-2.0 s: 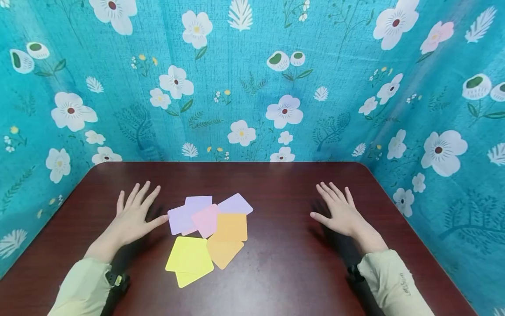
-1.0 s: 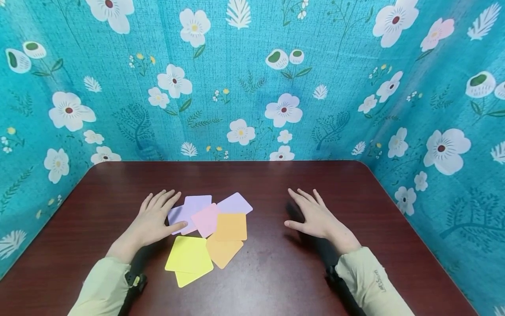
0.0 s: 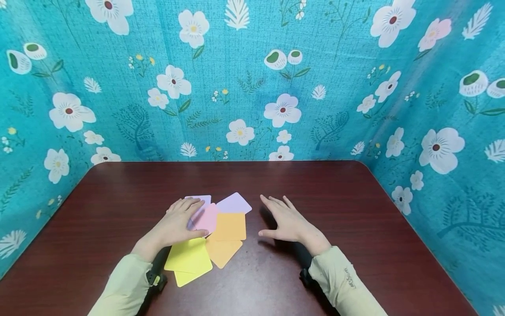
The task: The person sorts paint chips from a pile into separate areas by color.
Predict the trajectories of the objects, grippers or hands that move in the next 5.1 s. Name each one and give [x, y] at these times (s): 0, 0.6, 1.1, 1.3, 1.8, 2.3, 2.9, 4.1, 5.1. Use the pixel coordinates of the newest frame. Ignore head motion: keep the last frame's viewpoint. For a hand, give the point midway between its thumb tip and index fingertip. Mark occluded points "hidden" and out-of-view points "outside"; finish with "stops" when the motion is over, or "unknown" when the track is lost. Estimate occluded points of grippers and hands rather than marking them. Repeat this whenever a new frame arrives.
orange paint chip: [230, 226] [230, 226] [230, 226] [230, 226] [231, 228] [232, 228] [236, 224] [259, 213] [266, 204]
left hand: [209, 217] [219, 221] [228, 224] [228, 225] [230, 228] [231, 229] [235, 226] [255, 215] [262, 207]

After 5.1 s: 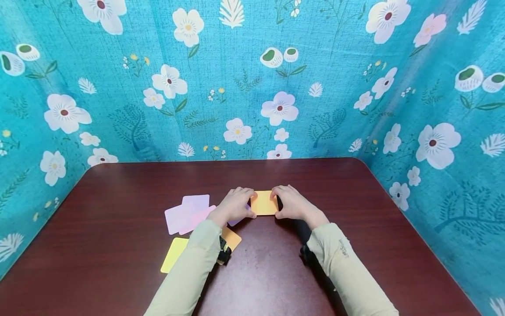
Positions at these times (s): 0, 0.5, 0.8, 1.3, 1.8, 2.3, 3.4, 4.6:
orange paint chip: [264, 203] [266, 201] [266, 198] [267, 195] [267, 195] stops
left hand: [261, 206] [262, 204] [263, 202] [263, 201] [262, 201] [263, 201] [260, 201] [236, 212]
right hand: [278, 207] [279, 206] [279, 204] [279, 201] [279, 199] [278, 200] [277, 198] [254, 207]

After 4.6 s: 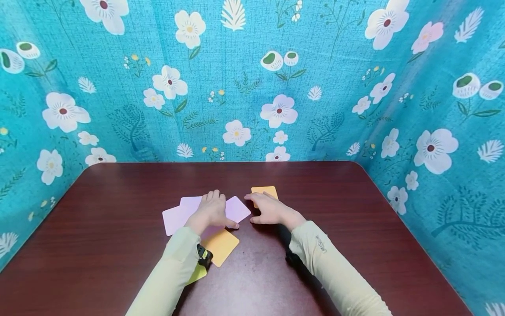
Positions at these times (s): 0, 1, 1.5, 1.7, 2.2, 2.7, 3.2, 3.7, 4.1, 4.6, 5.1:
lavender paint chip: [235, 211] [238, 213] [238, 213] [238, 214] [238, 214] [237, 214] [237, 214] [243, 213] [248, 214] [255, 217] [261, 219]
left hand: [235, 214] [239, 215] [238, 215] [237, 214] [238, 215] [238, 216] [238, 214] [243, 214] [246, 215] [252, 218] [258, 221]
right hand: [252, 208] [248, 210] [247, 211] [248, 212] [247, 212] [246, 213] [247, 214] [252, 213] [260, 214] [266, 216] [272, 218]

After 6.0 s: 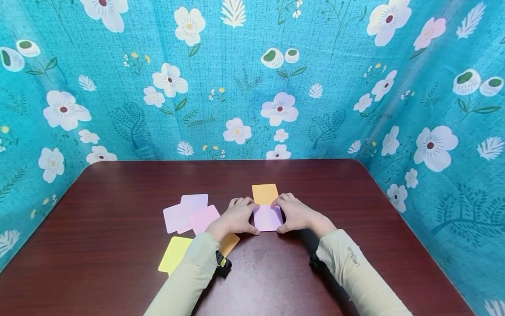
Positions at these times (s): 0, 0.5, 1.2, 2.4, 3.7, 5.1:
pink paint chip: [204, 219] [204, 219] [204, 219] [204, 219] [210, 222] [231, 226]
left hand: [264, 221] [265, 221] [261, 218] [214, 223] [204, 227] [222, 227]
right hand: [279, 219] [281, 220] [277, 220] [252, 224] [219, 221] [243, 226]

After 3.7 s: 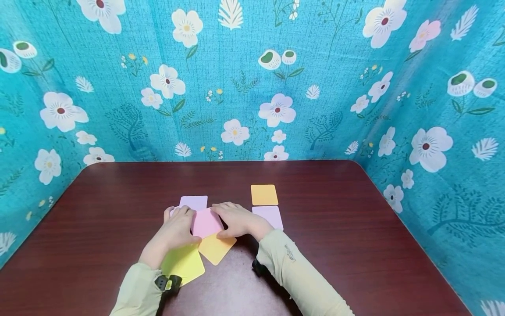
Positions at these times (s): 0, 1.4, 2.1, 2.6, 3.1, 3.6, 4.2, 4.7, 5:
pink paint chip: [207, 223] [227, 226] [240, 231] [247, 234] [255, 240] [263, 246] [268, 249] stops
left hand: [201, 229] [219, 228] [231, 234] [238, 238] [246, 244] [254, 249] [259, 253] stops
right hand: [217, 222] [241, 227] [253, 233] [260, 235] [268, 242] [276, 248] [280, 252] stops

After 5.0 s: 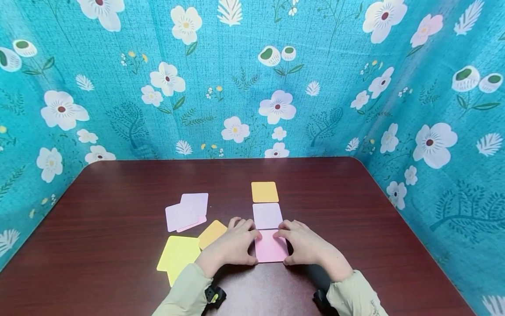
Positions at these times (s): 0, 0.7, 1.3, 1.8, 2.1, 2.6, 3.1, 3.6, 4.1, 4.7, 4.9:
orange paint chip: [212, 233] [212, 233] [212, 233] [212, 233] [221, 239] [224, 238] [228, 237] [234, 232] [241, 223] [252, 213] [256, 207]
left hand: [263, 251] [262, 251] [246, 246] [224, 240] [218, 244] [222, 245] [227, 241] [233, 234] [241, 224] [246, 214] [250, 209]
right hand: [283, 251] [283, 251] [277, 246] [259, 241] [248, 238] [237, 235] [237, 236] [243, 231] [253, 221] [265, 211] [268, 206]

